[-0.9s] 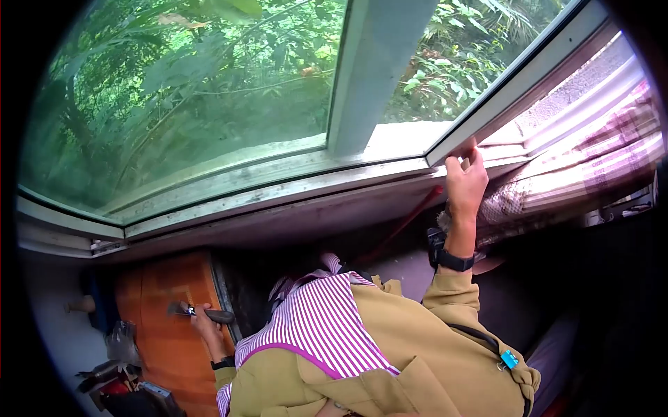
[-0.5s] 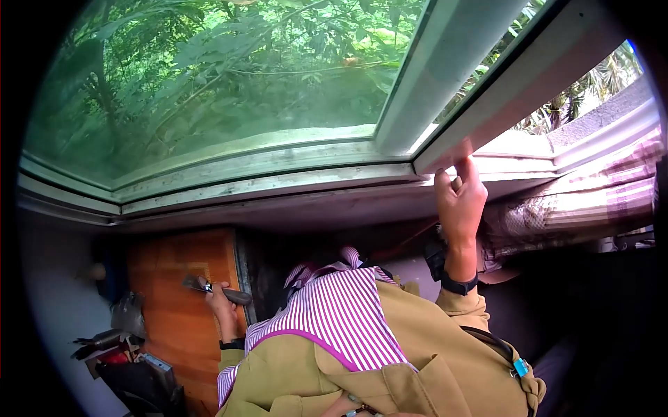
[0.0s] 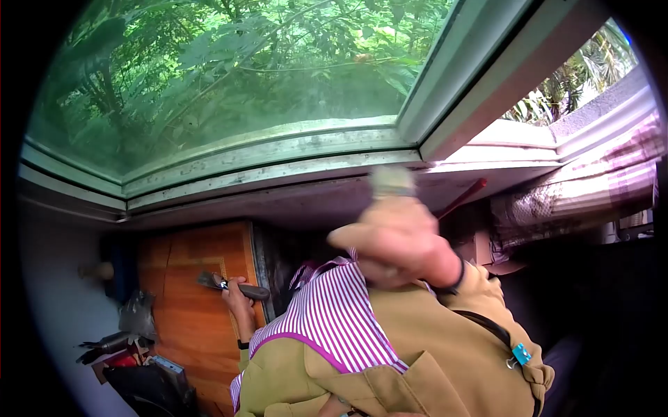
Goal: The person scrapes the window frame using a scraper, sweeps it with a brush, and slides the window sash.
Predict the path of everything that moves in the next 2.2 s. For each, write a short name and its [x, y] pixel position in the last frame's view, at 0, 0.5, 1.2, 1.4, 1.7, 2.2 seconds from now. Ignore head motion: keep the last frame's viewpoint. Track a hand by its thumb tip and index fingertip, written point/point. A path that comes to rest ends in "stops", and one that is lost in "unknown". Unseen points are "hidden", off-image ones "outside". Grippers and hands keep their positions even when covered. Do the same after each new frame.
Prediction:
wooden-handled paintbrush: [394, 193] [479, 220] [313, 239] [185, 214] [180, 178] [256, 196]
right hand: [364, 242]/[353, 231] [479, 193]/[477, 183] [314, 188]/[315, 175] [243, 291]/[227, 160] [195, 177]/[203, 167] [268, 172]/[273, 171]

